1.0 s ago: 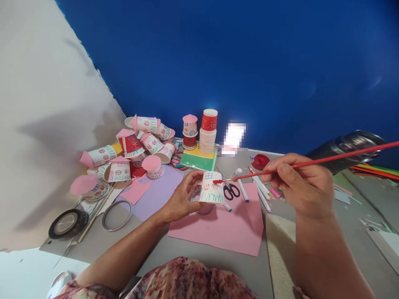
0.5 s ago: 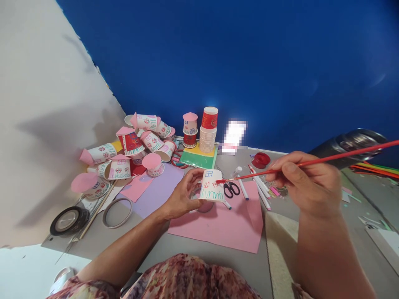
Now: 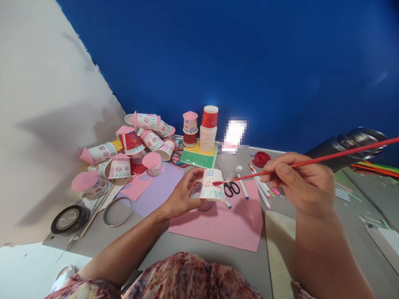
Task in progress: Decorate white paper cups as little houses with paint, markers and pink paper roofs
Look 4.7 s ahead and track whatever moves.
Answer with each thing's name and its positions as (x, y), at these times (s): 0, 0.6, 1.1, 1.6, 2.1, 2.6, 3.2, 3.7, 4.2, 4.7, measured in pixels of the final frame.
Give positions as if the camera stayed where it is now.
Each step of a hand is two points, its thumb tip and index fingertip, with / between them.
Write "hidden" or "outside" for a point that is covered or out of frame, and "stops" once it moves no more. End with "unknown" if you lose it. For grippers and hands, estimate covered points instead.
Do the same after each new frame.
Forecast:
long red paintbrush: (305, 162) (306, 164) (309, 163) (309, 163) (309, 164) (309, 163) (310, 164) (310, 164) (313, 164) (317, 163)
left hand: (211, 203)/(207, 173) (210, 203)/(207, 174) (208, 205)/(204, 172) (209, 207)/(206, 173) (210, 208)/(205, 173) (210, 209)/(207, 174) stops
right hand: (276, 164)/(267, 169) (279, 163)/(270, 169) (287, 162)/(278, 167) (284, 163)/(275, 169) (286, 163)/(277, 170) (286, 162)/(277, 167) (288, 164)/(278, 169) (285, 164)/(275, 169) (287, 164)/(278, 169) (293, 161)/(284, 167)

